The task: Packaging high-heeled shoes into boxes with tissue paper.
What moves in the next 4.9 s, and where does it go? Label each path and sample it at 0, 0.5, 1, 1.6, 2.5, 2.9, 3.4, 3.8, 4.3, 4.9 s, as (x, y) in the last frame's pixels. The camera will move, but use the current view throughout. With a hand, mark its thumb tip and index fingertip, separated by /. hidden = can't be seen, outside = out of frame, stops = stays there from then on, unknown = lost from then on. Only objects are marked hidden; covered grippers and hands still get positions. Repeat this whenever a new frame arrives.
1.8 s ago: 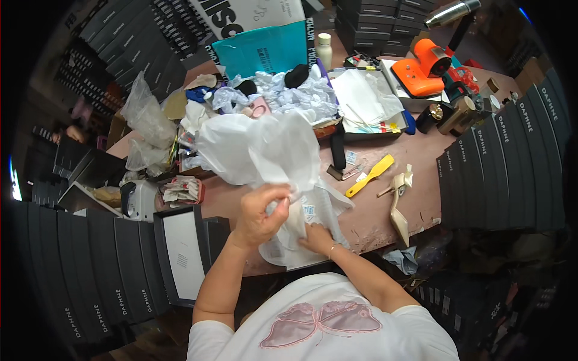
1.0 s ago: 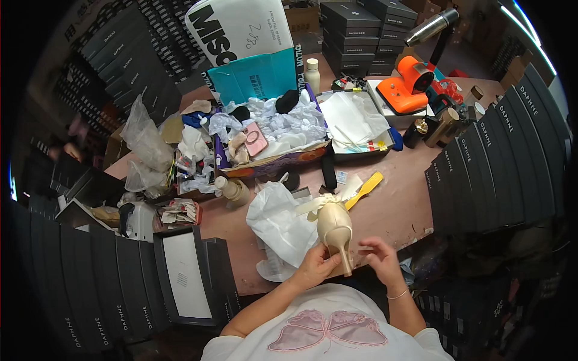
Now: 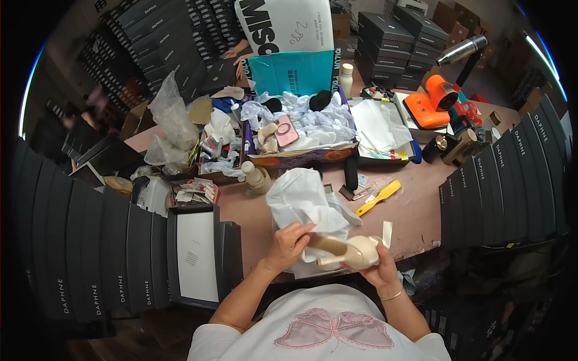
cream high-heeled shoe: (348, 251) (365, 245) (389, 240) (380, 215) (380, 215) (398, 240) (319, 250) (314, 230) (313, 231) hidden
white dust bag: (303, 203) (318, 210) (390, 227) (388, 215) (384, 213) (405, 221) (313, 250) (314, 225) (312, 223) hidden
bagged cream shoe with blue-printed packet: (331, 251) (331, 251) (331, 251) (310, 228) hidden hidden hidden hidden hidden hidden
white ribbed wrapping sheet: (339, 217) (339, 217) (339, 217) (284, 242) (310, 229) (319, 222) (315, 208) (337, 225) (350, 232) (310, 230)
left hand: (306, 235)/(310, 227) (331, 234)/(335, 221) (387, 282)/(402, 271) (281, 262)/(287, 264) (320, 248)/(312, 228) (342, 222)/(345, 220) (289, 246)/(279, 217) (328, 231)/(304, 222) (330, 239)/(323, 229) (229, 271)/(212, 262)
right hand: (381, 243)/(361, 237) (397, 243)/(375, 234) (389, 245)/(383, 230) (309, 253)/(314, 242) (385, 208)/(383, 204) (424, 212)/(417, 214) (360, 264)/(355, 235) (340, 244)/(346, 229) (362, 199)/(353, 202) (297, 254)/(293, 230)

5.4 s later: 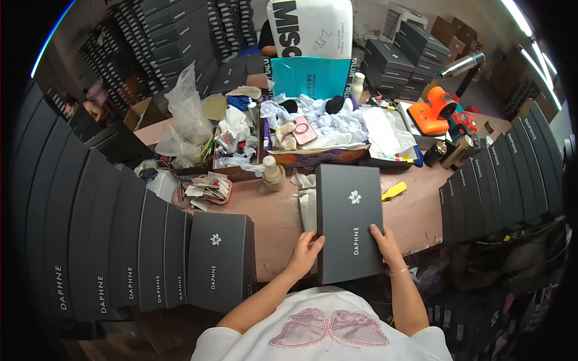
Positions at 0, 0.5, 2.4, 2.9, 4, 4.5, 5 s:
dark grey shoebox base: (312, 217) (324, 234) hidden hidden hidden hidden hidden
dark grey DAPHNE shoebox lid: (350, 223) (326, 227) hidden hidden hidden hidden hidden
dark grey shoebox base: hidden hidden (265, 264) (328, 237) stops
dark grey DAPHNE shoebox lid: hidden hidden (264, 257) (324, 233) (226, 249) stops
white ribbed wrapping sheet: hidden hidden hidden hidden (333, 228) (349, 230) (291, 233)
cream high-heeled shoe: hidden hidden hidden hidden (325, 215) (402, 229) (402, 230)
white dust bag: hidden hidden hidden hidden (327, 217) (406, 219) (404, 223)
left hand: (322, 240)/(319, 230) (308, 244)/(306, 243) (247, 272)/(228, 266) (297, 238)/(297, 238) (349, 270)/(353, 258) (328, 268)/(327, 255) (271, 282)/(258, 266)
right hand: (371, 226)/(366, 223) (344, 231)/(348, 220) (290, 262)/(295, 257) (362, 238)/(353, 243) (329, 229)/(331, 209) (404, 225)/(412, 204) (304, 270)/(295, 249)

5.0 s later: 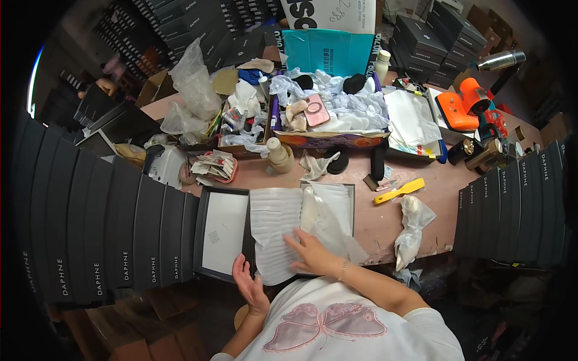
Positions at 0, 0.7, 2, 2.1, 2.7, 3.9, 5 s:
white ribbed wrapping sheet: (278, 233) (353, 204) stops
cream high-heeled shoe: (318, 221) (318, 221) (312, 217) (311, 218) (374, 188) (325, 242) (317, 252)
white dust bag: (327, 227) (327, 227) (304, 240) (297, 240) (285, 209) (323, 219) (323, 219)
left hand: (259, 275)/(249, 257) (285, 219)/(297, 216) (282, 227)/(289, 218) (280, 229)/(287, 219) (276, 243)/(284, 238) (303, 233)/(323, 234) (297, 238)/(318, 233)
right hand: (298, 263)/(291, 241) (348, 227)/(353, 215) (311, 261)/(310, 246) (318, 261)/(318, 244) (383, 218)/(387, 211) (324, 232)/(319, 222) (317, 249)/(320, 230)

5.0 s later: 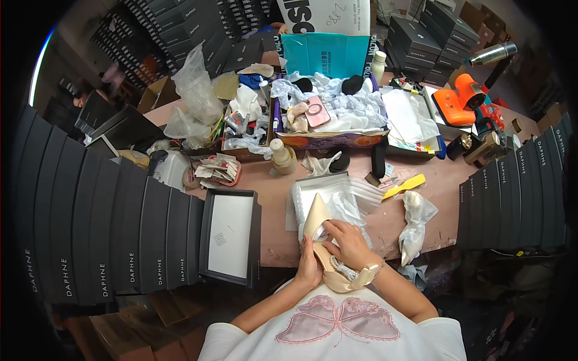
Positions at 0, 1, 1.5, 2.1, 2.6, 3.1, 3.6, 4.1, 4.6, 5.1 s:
cream high-heeled shoe: (325, 248) (316, 255) (313, 249) (311, 247) (307, 248) (298, 257) (296, 251) (309, 250) (319, 250) (333, 245)
small white foam pad: hidden hidden hidden hidden hidden (314, 185) (316, 178) (302, 238) hidden hidden
crumpled white tissue stuffing: (323, 231) (339, 205) (339, 205) (339, 205) (339, 205) (339, 205) (337, 205) (335, 204) (315, 234) (333, 231)
left hand: (304, 235)/(325, 230) (294, 242)/(309, 238) (283, 235)/(307, 229) (291, 206)/(307, 211) (290, 210)/(301, 213) (278, 226)/(292, 228) (275, 245)/(299, 241) (304, 247)/(314, 246) (305, 235)/(319, 233) (325, 233)/(333, 234)
right hand: (325, 244)/(328, 225) (308, 247)/(312, 243) (300, 248)/(308, 246) (287, 231)/(288, 220) (280, 245)/(287, 227) (287, 261)/(290, 251) (317, 185)/(318, 184) (330, 221)/(328, 208) (324, 240)/(315, 224) (336, 238)/(337, 227)

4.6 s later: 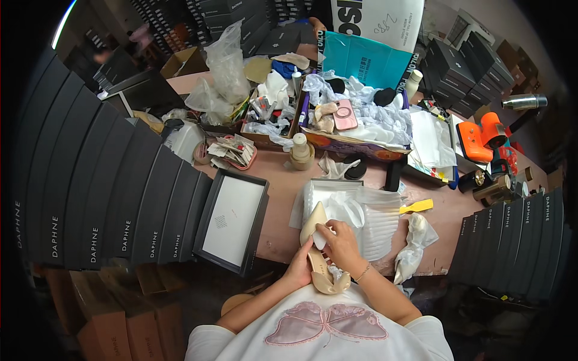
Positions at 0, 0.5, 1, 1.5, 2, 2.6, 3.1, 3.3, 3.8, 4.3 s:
cream high-heeled shoe: (319, 253) (333, 251) (338, 252) (341, 228) hidden hidden hidden hidden hidden hidden
cream high-heeled shoe: (412, 246) (412, 246) (412, 246) (415, 248) (354, 238) (328, 215) (364, 205) (363, 206) (315, 244) (312, 247)
white dust bag: (415, 243) (415, 243) (415, 243) (418, 244) (349, 221) (322, 206) (291, 185) (280, 196) stops
crumpled white tissue stuffing: (321, 237) (339, 238) (351, 238) hidden hidden hidden hidden hidden hidden hidden
crumpled white tissue stuffing: hidden hidden hidden hidden hidden hidden (369, 228) (369, 234) (318, 231) (312, 239)
left hand: (309, 235)/(322, 236) (328, 238)/(335, 240) (326, 234)/(344, 253) (335, 219)/(332, 206) (348, 228)/(351, 224) (271, 190)/(287, 185) (242, 209)/(246, 205) (294, 207)/(292, 206) (296, 223)/(326, 234) (290, 232)/(311, 230)
right hand: (326, 244)/(321, 227) (338, 245)/(342, 234) (346, 241)/(358, 211) (405, 258)/(423, 248) (391, 237)/(404, 223) (327, 267)/(335, 232) (367, 247)/(373, 225) (370, 251)/(374, 227) (329, 246)/(330, 228) (321, 244)/(325, 234)

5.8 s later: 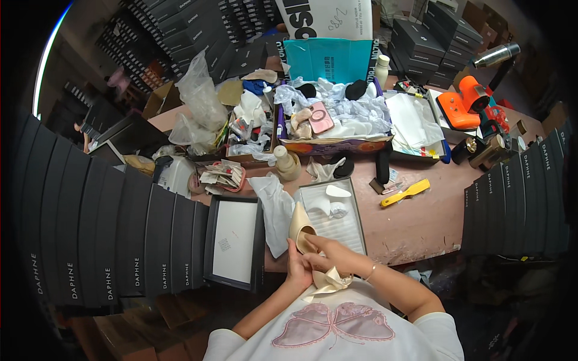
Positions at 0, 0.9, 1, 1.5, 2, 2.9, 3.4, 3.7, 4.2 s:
cream high-heeled shoe: (312, 251) (314, 253) (311, 252) (312, 259) (316, 257) (312, 258) (310, 253) (322, 252) (372, 250)
small white foam pad: (338, 191) (338, 191) (338, 191) (334, 187) (309, 246) hidden hidden hidden hidden
crumpled white tissue stuffing: (338, 210) (338, 210) (338, 210) (338, 210) (338, 210) (327, 194) (311, 250) (319, 236) (374, 228)
white toe shaper insert: (319, 207) (319, 207) (319, 207) (319, 207) (319, 207) (306, 245) (302, 237) (317, 232) hidden
left hand: (288, 240)/(311, 235) (291, 229)/(305, 224) (288, 226)/(302, 223) (288, 243)/(317, 240) (292, 241)/(313, 237) (300, 250)/(315, 250) (292, 245)/(310, 238) (308, 240)/(327, 243) (349, 235)/(352, 233)
right hand: (307, 254)/(310, 240) (292, 243)/(291, 234) (298, 257)/(295, 239) (339, 192)/(334, 191) (324, 260)/(324, 256) (313, 220)/(312, 200) (314, 257)/(311, 245) (323, 246)/(327, 235) (380, 228)/(386, 201)

